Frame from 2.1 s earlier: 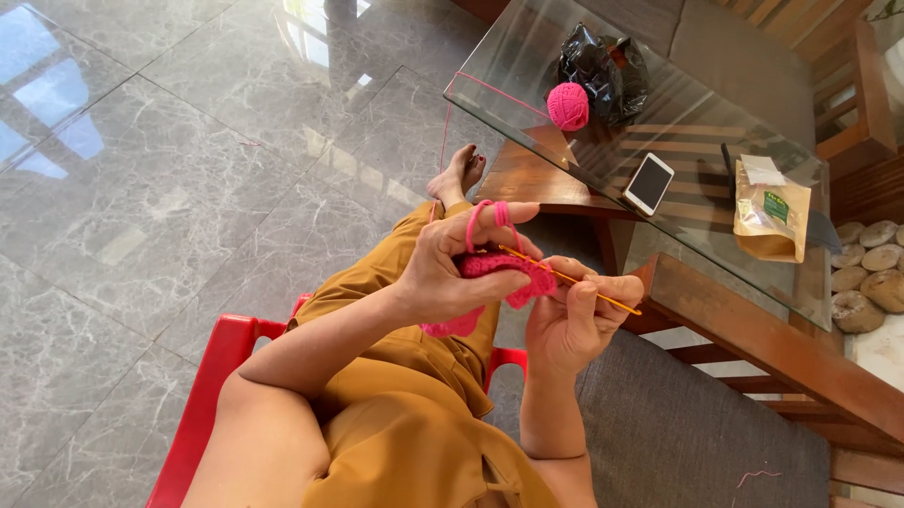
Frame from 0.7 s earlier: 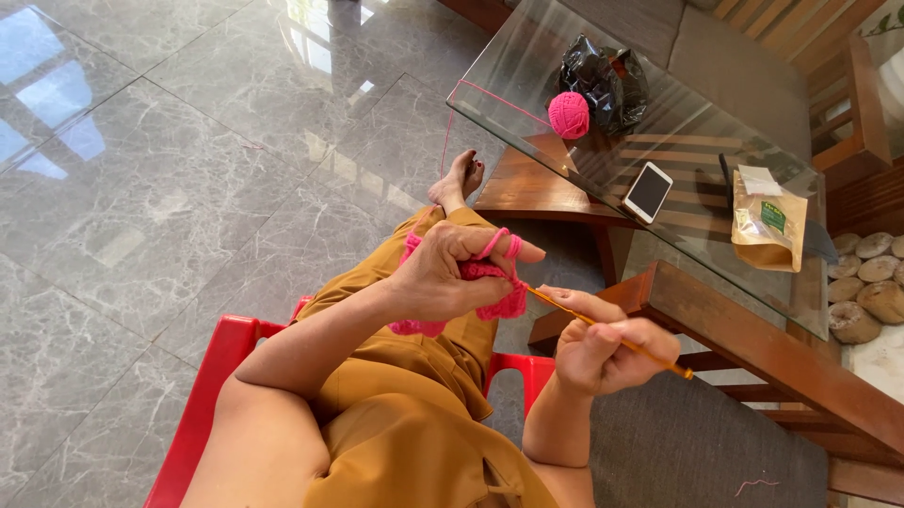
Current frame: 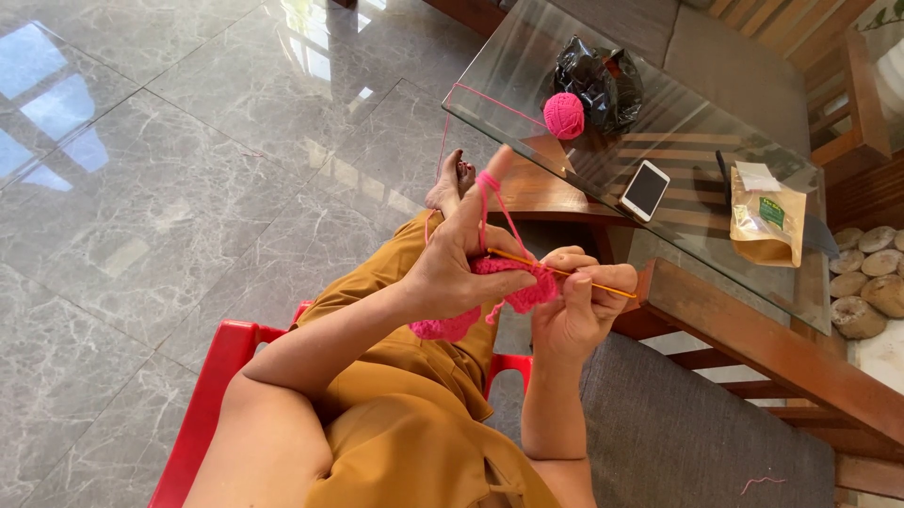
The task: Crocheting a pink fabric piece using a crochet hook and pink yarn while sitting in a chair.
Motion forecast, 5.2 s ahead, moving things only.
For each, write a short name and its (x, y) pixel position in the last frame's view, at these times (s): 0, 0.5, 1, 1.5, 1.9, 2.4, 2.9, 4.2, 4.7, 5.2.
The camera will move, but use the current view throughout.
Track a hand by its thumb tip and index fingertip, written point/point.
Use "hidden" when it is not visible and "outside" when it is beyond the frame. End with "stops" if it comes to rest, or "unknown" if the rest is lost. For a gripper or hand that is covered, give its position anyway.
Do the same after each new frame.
orange crochet hook: (562, 274) (540, 291) (589, 296) (595, 325) (593, 298) (568, 274) (552, 291) (594, 337) (602, 318) (605, 331)
pink crocheted fabric piece: (494, 286) (480, 329) (465, 297) (467, 295) (460, 324) (508, 290) (488, 333) (458, 345) (468, 337) (437, 318)
left hand: (529, 287)/(509, 172) (526, 280)/(505, 168) (510, 293)/(499, 163) (503, 281)/(531, 198) (501, 306)/(547, 245) (542, 297)/(526, 195) (533, 286)/(523, 186) (503, 278)/(540, 217) (512, 273)/(537, 220) (507, 305)/(544, 249)
right hand: (579, 278)/(583, 281) (528, 297)/(541, 303) (606, 309)/(612, 307) (599, 332)/(608, 334) (616, 294)/(616, 295) (590, 283)/(589, 281) (546, 307)/(556, 302) (593, 350)/(603, 350) (619, 335)/(629, 331) (622, 337)/(628, 335)

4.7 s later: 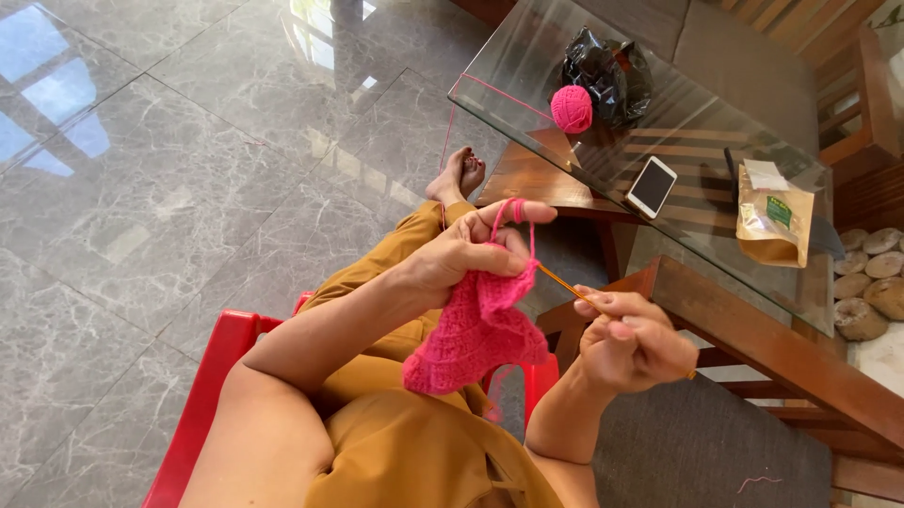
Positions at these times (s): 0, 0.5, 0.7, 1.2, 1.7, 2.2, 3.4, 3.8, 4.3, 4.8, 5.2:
orange crochet hook: (610, 316) (613, 330) (618, 311) (578, 261) (656, 277) (638, 280) (614, 275) (631, 287) (614, 339) (567, 291) (617, 333)
pink crocheted fabric piece: (473, 333) (443, 313) (448, 313) (519, 277) (536, 350) (524, 324) (513, 305) (506, 286) (503, 264) (500, 318) (485, 304)
left hand: (519, 269)/(546, 216) (515, 301)/(553, 245) (522, 298)/(549, 251) (574, 274)/(569, 197) (516, 269)/(496, 270) (520, 226)/(513, 221) (563, 289)/(570, 202) (547, 288)/(568, 220) (558, 267)/(576, 231) (559, 279)/(563, 196) (538, 275)/(564, 224)
right hand: (627, 334)/(637, 330) (631, 336)/(636, 334) (642, 314)/(645, 313) (607, 267)/(599, 270) (692, 282)/(676, 287) (676, 283)/(670, 286) (660, 286)/(639, 279) (665, 288)/(661, 285) (633, 354)/(625, 343) (560, 313)/(575, 310) (643, 351)/(633, 337)

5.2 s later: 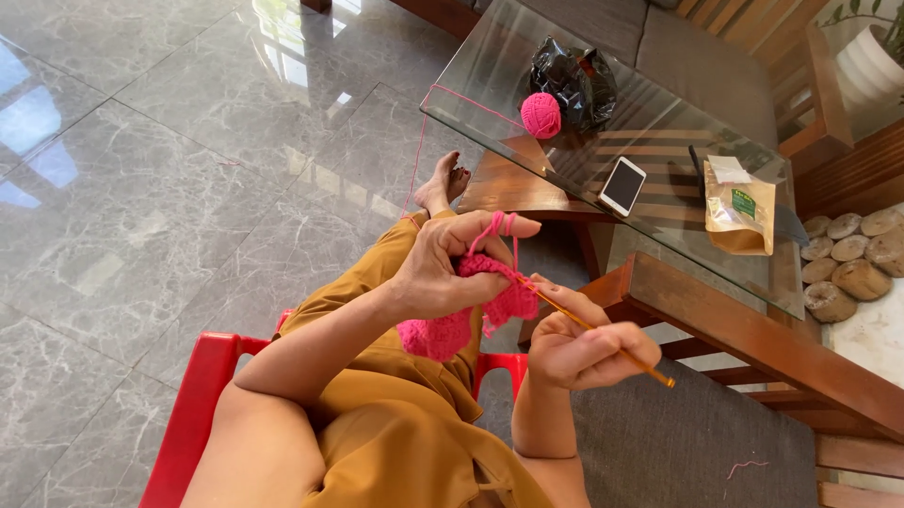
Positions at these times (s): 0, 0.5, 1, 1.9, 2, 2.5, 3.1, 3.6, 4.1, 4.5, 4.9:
orange crochet hook: (593, 330) (554, 292) (562, 303) (599, 317) (600, 316) (592, 296) (538, 299) (582, 313) (594, 317) (594, 306) (592, 297)
pink crocheted fabric piece: (463, 310) (477, 311) (481, 310) (457, 313) (457, 313) (469, 314) (479, 336) (456, 313) (451, 316) (444, 330) (449, 331)
left hand: (513, 278)/(534, 228) (524, 286)/(525, 238) (521, 293)/(502, 167) (508, 300)/(514, 181) (507, 297)/(519, 187) (521, 308)/(540, 220) (528, 290)/(518, 188) (509, 299)/(513, 191) (498, 295)/(527, 232) (498, 316)/(520, 303) (500, 305)/(534, 265)
right hand: (618, 346)/(609, 334) (572, 297)/(586, 305) (573, 313)/(584, 321) (626, 333)/(626, 325) (626, 332)/(627, 324) (627, 301)/(623, 297) (527, 314)/(544, 318) (605, 336)/(608, 327) (620, 331)/(622, 323) (621, 307)/(621, 303) (621, 295)/(621, 290)

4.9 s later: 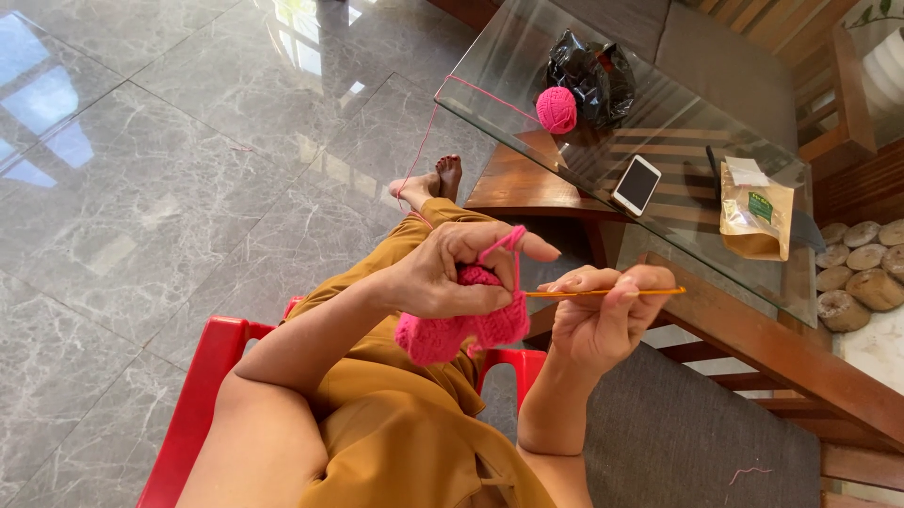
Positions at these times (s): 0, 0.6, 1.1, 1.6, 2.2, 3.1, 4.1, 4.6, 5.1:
orange crochet hook: (603, 294) (571, 281) (580, 274) (558, 291) (607, 297) (609, 323) (598, 324) (604, 334) (623, 302)
pink crocheted fabric piece: (459, 322) (486, 305) (485, 311) (486, 325) (483, 310) (444, 320) (429, 320) (430, 334) (486, 328)
left hand: (511, 298)/(547, 259) (534, 287)/(553, 222) (535, 279)/(541, 200) (550, 273)/(547, 200) (531, 262)/(539, 192) (502, 296)/(537, 282) (494, 300)/(523, 290) (489, 314)/(536, 306) (544, 315)/(561, 294)
right hand: (633, 293)/(633, 288) (600, 281)/(602, 280) (601, 282)/(609, 287) (545, 295)/(554, 307) (632, 312)/(640, 312) (629, 329)/(638, 327) (602, 322)/(616, 327) (608, 340)/(622, 342) (646, 295)/(656, 298)

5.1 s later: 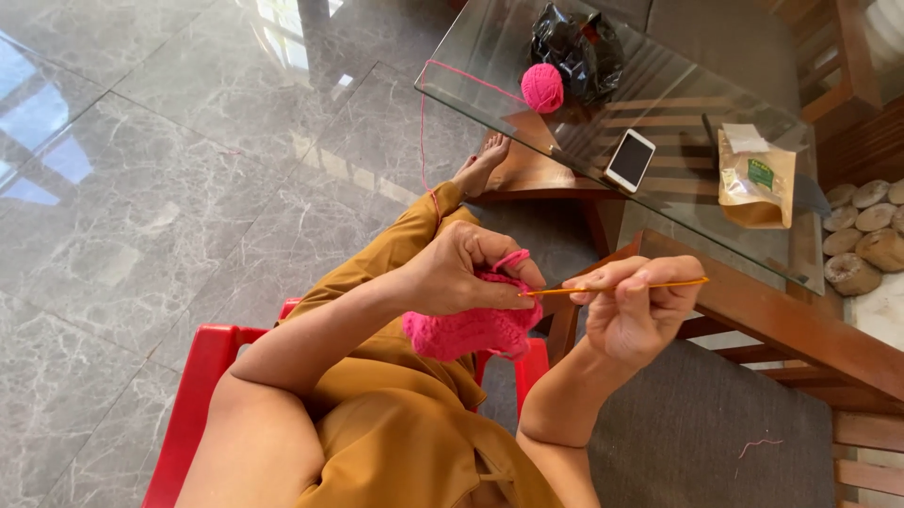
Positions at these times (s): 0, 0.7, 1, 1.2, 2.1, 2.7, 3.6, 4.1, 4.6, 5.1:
orange crochet hook: (613, 288) (587, 253) (582, 254) (559, 255) (676, 282) (685, 278) (608, 259) (588, 296) (601, 259) (609, 278)
pink crocheted fabric piece: (472, 325) (492, 302) (497, 287) (487, 258) (554, 327) (557, 328) (510, 284) (490, 296) (482, 306) (464, 283)
left hand: (531, 307)/(546, 284) (542, 255)/(544, 239) (532, 246)/(531, 232) (533, 248)/(533, 214) (476, 250)/(493, 254) (482, 316)/(456, 319) (539, 302)/(522, 169) (543, 273)/(527, 164) (544, 290)/(546, 199) (515, 295)/(539, 227)
right hand: (635, 280)/(646, 282) (620, 254)/(622, 258) (581, 253)/(590, 256) (551, 248)/(552, 250) (699, 283)/(688, 281) (708, 281)/(695, 277) (617, 255)/(619, 257) (582, 277)/(584, 285) (627, 261)/(610, 253) (618, 277)/(609, 279)

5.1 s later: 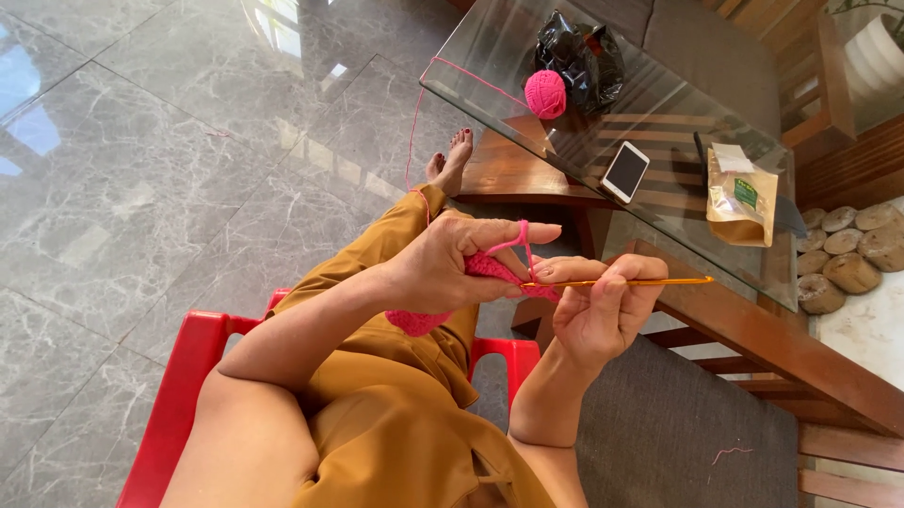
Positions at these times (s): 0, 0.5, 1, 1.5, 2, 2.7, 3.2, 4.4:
orange crochet hook: (616, 282) (582, 320) (555, 300) (609, 291) (590, 263) (548, 288) (606, 297) (549, 269)
pink crocheted fabric piece: (473, 279) (450, 248) (475, 304) (464, 295) (483, 292) (480, 307) (467, 298) (478, 282)
left hand: (523, 294)/(554, 228) (522, 257)/(542, 218) (538, 281)/(550, 201) (517, 280)/(532, 245) (532, 279)/(525, 150) (537, 272)/(510, 158) (521, 286)/(522, 153) (528, 261)/(528, 182)
right hand: (625, 281)/(615, 283) (552, 296)/(552, 298) (541, 300)/(554, 296) (624, 295)/(617, 290) (608, 267)/(599, 264) (531, 278)/(548, 282) (614, 306)/(613, 302) (536, 267)/(548, 267)

